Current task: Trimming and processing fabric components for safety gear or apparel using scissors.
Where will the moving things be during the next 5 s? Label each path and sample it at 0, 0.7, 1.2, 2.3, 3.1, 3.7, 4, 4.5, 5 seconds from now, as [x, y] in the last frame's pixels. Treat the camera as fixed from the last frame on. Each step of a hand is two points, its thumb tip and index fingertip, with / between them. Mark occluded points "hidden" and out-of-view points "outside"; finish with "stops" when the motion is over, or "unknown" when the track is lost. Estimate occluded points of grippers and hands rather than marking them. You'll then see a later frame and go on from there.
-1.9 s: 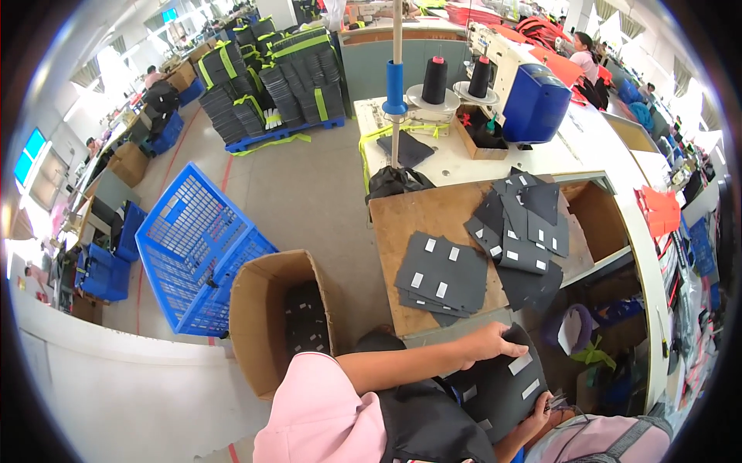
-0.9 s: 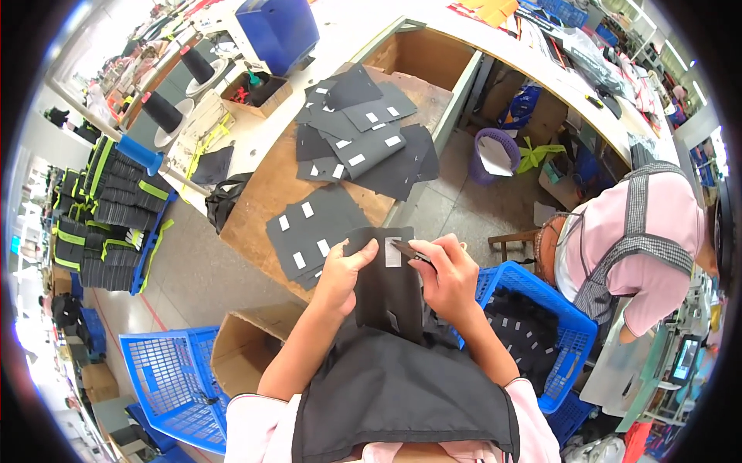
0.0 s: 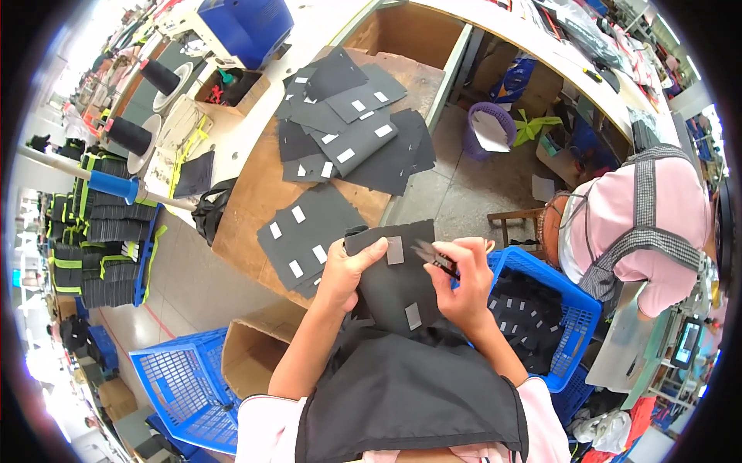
thread snips with orange cord: [434, 257] [419, 248] [424, 246] [435, 248] [453, 262] [447, 231] [432, 258] [467, 242] [449, 255]
black fabric panel with velcro patches: [397, 278] [405, 284] [407, 280] [411, 277] [381, 229] [402, 283] [394, 282] [386, 277] [393, 280]
left hand: [383, 241]/[386, 240] [394, 239]/[397, 246] [397, 240]/[399, 243] [403, 242]/[405, 245] [340, 202]/[349, 195] [418, 272]/[411, 247] [416, 263]/[413, 244] [387, 251]/[388, 237] [395, 248]/[398, 249]
right hand: [430, 259]/[441, 242] [435, 258]/[436, 243] [431, 260]/[434, 243] [439, 256]/[439, 237] [438, 262]/[433, 260] [439, 235]/[447, 215] [434, 268]/[441, 249] [452, 242]/[461, 225] [435, 256]/[452, 235]

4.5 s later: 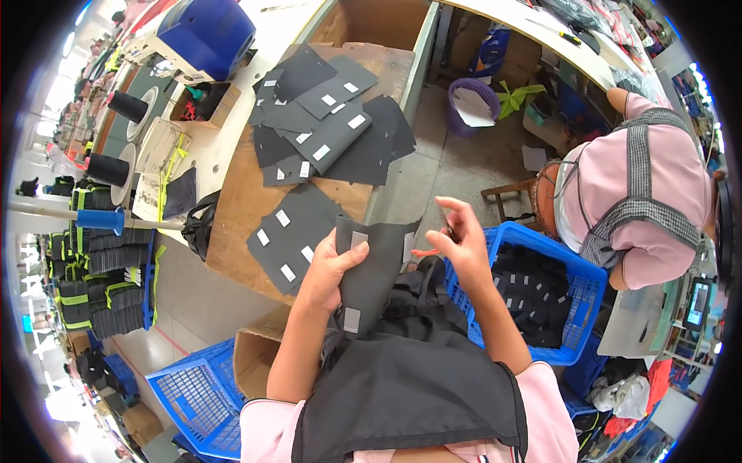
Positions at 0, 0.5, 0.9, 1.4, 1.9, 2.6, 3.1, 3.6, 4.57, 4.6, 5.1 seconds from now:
thread snips with orange cord: [450, 227] [432, 244] [408, 252] [397, 247] [456, 245] [439, 269] [449, 257] [367, 226] [371, 217] [366, 218] [330, 267]
black fabric panel with velcro patches: [373, 272] [381, 275] [386, 282] [370, 278] [391, 268] [396, 297] [387, 282] [305, 238] [321, 239] [315, 245] [290, 400]
stack of black fabric panels: [292, 237] [292, 237] [292, 237] [292, 237] [292, 237] [292, 237] [292, 237] [292, 237] [318, 254] [312, 260] [289, 384]
left hand: [367, 247]/[368, 232] [375, 242]/[380, 243] [383, 247]/[387, 250] [368, 243]/[373, 239] [406, 255]/[402, 249] [406, 268]/[404, 248] [363, 273]/[356, 254] [281, 266]/[261, 262] [309, 265]/[309, 266] [306, 271]/[307, 271] [299, 405]/[300, 403]
right hand: [434, 229]/[442, 211] [418, 245]/[432, 222] [417, 263]/[419, 247] [406, 259]/[409, 245] [438, 247]/[435, 234] [427, 268]/[436, 263] [434, 264]/[447, 274] [357, 228]/[357, 214] [353, 231]/[356, 218] [356, 231]/[358, 218] [329, 279]/[324, 273]

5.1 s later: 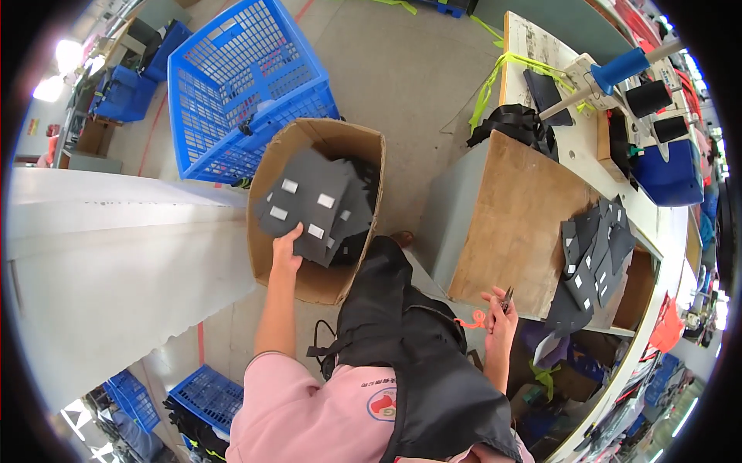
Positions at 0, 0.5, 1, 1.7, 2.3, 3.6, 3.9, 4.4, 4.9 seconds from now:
thread snips with orange cord: [507, 300] [524, 321] [504, 364] [548, 345] [586, 324] hidden hidden hidden [574, 344]
black fabric panel with velcro patches: [301, 206] [354, 188] hidden hidden hidden hidden hidden hidden hidden
stack of black fabric panels: [330, 211] [354, 197] hidden hidden hidden hidden hidden hidden hidden
black fabric panel with velcro patches: [621, 241] [621, 241] [621, 241] [621, 241] [621, 241] [643, 224] [627, 264] [573, 326] [541, 340]
black fabric panel with velcro patches: [569, 310] [569, 310] [569, 310] [567, 314] [621, 335] [568, 271] stops
left hand: [301, 223]/[297, 218] [369, 206]/[353, 188] [563, 229]/[575, 207] [572, 242]/[582, 203] [561, 247]/[576, 210] [648, 222]/[643, 220] [617, 274]/[613, 269] [577, 326]/[596, 304] [558, 324]/[552, 318]
right hand: [495, 298]/[496, 289] [515, 310]/[509, 307] [508, 354]/[499, 348] [561, 317]/[561, 321] [586, 322]/[589, 327] [555, 292]/[571, 293] [600, 312]/[611, 306] [574, 340]/[577, 341] [573, 332]/[568, 335]

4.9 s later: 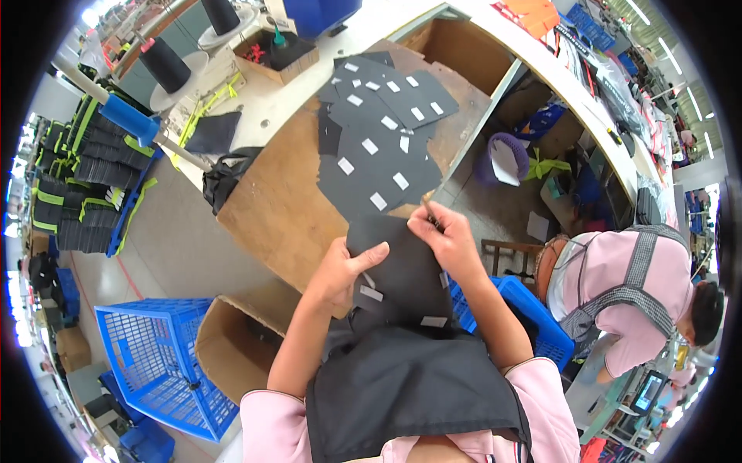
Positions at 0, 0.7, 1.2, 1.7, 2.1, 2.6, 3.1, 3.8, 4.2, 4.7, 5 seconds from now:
thread snips with orange cord: [432, 218] [435, 235] [426, 239] [465, 223] [444, 235] [408, 242] [427, 232] [446, 221] [421, 238] [414, 246] [441, 239]
black fabric panel with velcro patches: [398, 272] [385, 255] [396, 260] [400, 262] [395, 264] [380, 265] [383, 260] [363, 227] [373, 277] [384, 272] [396, 262]
left hand: [384, 247]/[386, 241] [394, 235]/[397, 233] [397, 243]/[401, 241] [389, 262]/[390, 236] [377, 249]/[379, 235] [388, 246]/[389, 243] [383, 238]/[388, 237] [308, 248]/[318, 223] [398, 257]/[395, 231] [403, 252]/[399, 242] [394, 255]/[394, 249]
right hand: [411, 220]/[415, 225] [429, 242]/[429, 218] [427, 246]/[426, 228] [441, 239]/[448, 235] [435, 238]/[442, 240] [417, 253]/[418, 235] [422, 236]/[420, 223] [425, 231]/[422, 212] [416, 257]/[404, 237] [422, 258]/[419, 241] [434, 242]/[435, 219]

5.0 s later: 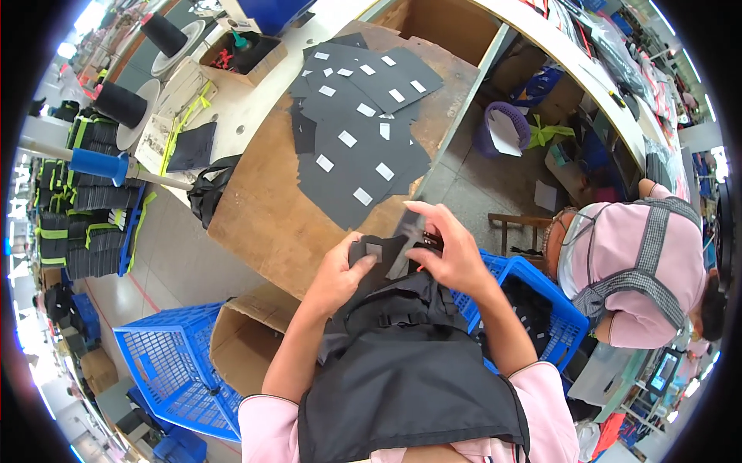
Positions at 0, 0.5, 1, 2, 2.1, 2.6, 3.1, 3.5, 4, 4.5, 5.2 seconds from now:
thread snips with orange cord: [424, 237] [425, 244] [409, 260] [399, 254] [406, 245] [406, 165] [423, 200] [438, 232] [412, 246] [434, 233] [415, 252]
black fabric panel with velcro patches: [380, 264] [379, 283] [385, 286] [381, 283] [367, 277] [293, 233] [283, 234] stops
black fabric panel with velcro patches: [355, 168] [355, 168] [355, 168] [355, 168] [355, 168] [355, 168] [359, 198] [392, 264] [387, 267] [389, 268] [398, 270]
left hand: [376, 257]/[377, 249] [378, 251]/[380, 250] [383, 250]/[380, 234] [376, 250]/[371, 229] [355, 246]/[347, 225] [265, 237]/[228, 225] [364, 222]/[325, 177] [396, 243]/[394, 237] [391, 250]/[379, 218] [384, 249]/[384, 222] [395, 258]/[396, 249]
right hand: [418, 241]/[416, 216] [411, 256]/[417, 241] [416, 270]/[417, 253] [409, 262]/[411, 248] [408, 249]/[410, 238] [402, 172]/[415, 155] [408, 202]/[415, 196] [420, 238]/[433, 209] [420, 257]/[421, 241] [432, 232]/[429, 211] [427, 262]/[425, 242]

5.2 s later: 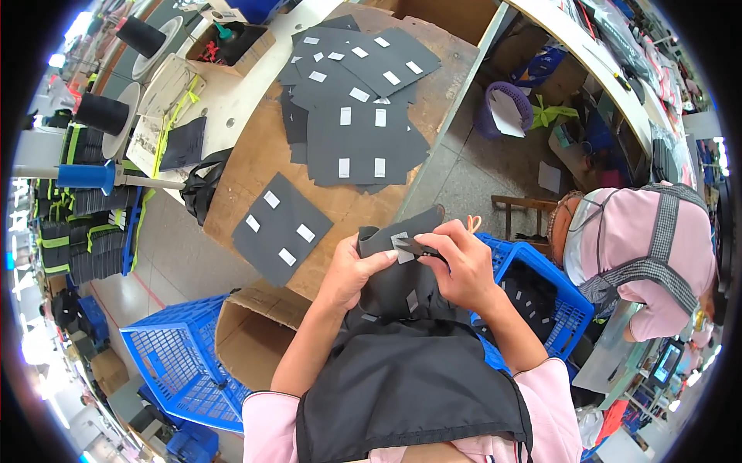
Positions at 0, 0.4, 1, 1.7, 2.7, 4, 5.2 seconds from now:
thread snips with orange cord: [415, 247] [414, 245] [415, 246] [435, 241] [404, 244] [428, 244] [413, 168]
black fabric panel with velcro patches: [398, 266] [399, 267] [399, 268] [354, 220] [370, 277] [373, 277] [298, 226]
left hand: [394, 253]/[395, 242] [394, 254]/[392, 244] [395, 252]/[394, 241] [324, 229]/[319, 211] [389, 255]/[383, 237] [387, 260]/[387, 245] [277, 235]/[234, 216]
right hand: [428, 257]/[426, 236] [429, 256]/[424, 240] [426, 255]/[426, 239] [417, 239]/[411, 238] [407, 254]/[409, 236] [415, 255]/[419, 228] [401, 174]/[420, 159]

